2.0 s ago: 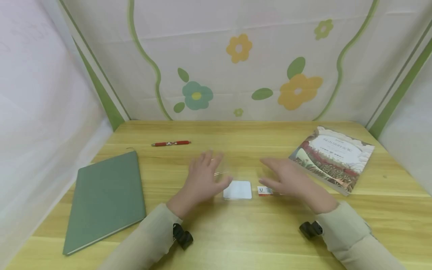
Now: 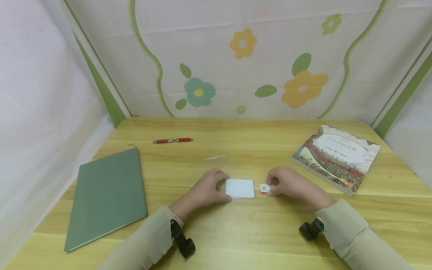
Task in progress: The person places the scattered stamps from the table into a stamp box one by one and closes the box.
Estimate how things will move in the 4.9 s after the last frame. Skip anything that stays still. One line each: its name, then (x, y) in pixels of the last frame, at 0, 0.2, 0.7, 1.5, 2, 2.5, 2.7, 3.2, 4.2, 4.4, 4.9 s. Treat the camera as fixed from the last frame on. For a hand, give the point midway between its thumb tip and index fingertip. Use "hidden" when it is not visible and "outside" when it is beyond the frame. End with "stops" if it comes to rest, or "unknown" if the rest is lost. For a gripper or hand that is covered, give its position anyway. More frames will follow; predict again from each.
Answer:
white stamp with red stripe: (267, 190) (267, 190) (268, 189) (267, 189) (262, 187) (254, 186) (250, 186) (241, 187) (235, 187) stops
right hand: (270, 192) (270, 192) (270, 191) (271, 187) (267, 185) (258, 184) (254, 184) (246, 184) (238, 185) stops

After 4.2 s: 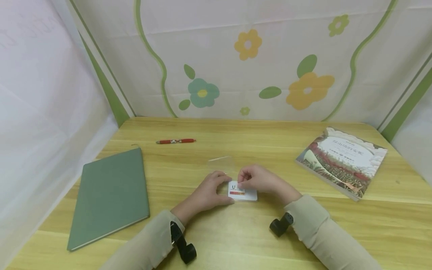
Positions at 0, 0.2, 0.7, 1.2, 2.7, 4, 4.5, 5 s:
right hand: (240, 187) (240, 187) (239, 188) (239, 189) (238, 187) (269, 185) (283, 188) (291, 192)

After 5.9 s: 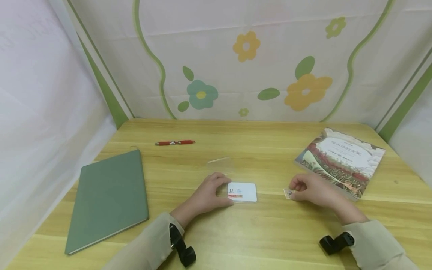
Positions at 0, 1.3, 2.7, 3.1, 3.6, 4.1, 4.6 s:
small beige picture stamp: (290, 194) (290, 194) (271, 191) (265, 193) (259, 194) (253, 193) (250, 192)
right hand: (292, 195) (292, 193) (276, 190) (270, 193) (263, 194) (257, 192) (253, 191)

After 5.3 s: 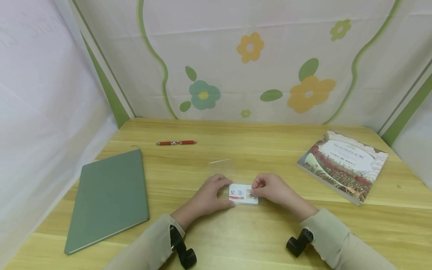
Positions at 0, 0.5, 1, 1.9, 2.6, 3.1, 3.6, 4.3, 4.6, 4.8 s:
right hand: (253, 193) (253, 193) (253, 193) (255, 180) (243, 164) (233, 164) (229, 166) stops

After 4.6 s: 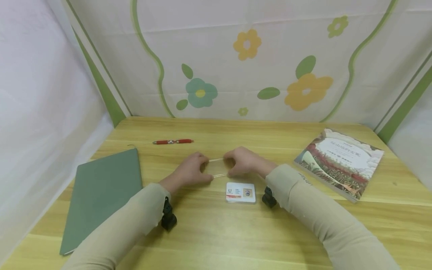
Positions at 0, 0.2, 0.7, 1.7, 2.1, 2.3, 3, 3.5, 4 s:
clear plastic box lid: (218, 167) (218, 167) (222, 172) (236, 187) (239, 191) (239, 192) (240, 192) (240, 192) hidden
left hand: (210, 171) (211, 170) (214, 174) (226, 189) (228, 191) stops
right hand: (226, 167) (227, 167) (232, 172) (247, 191) (248, 194) stops

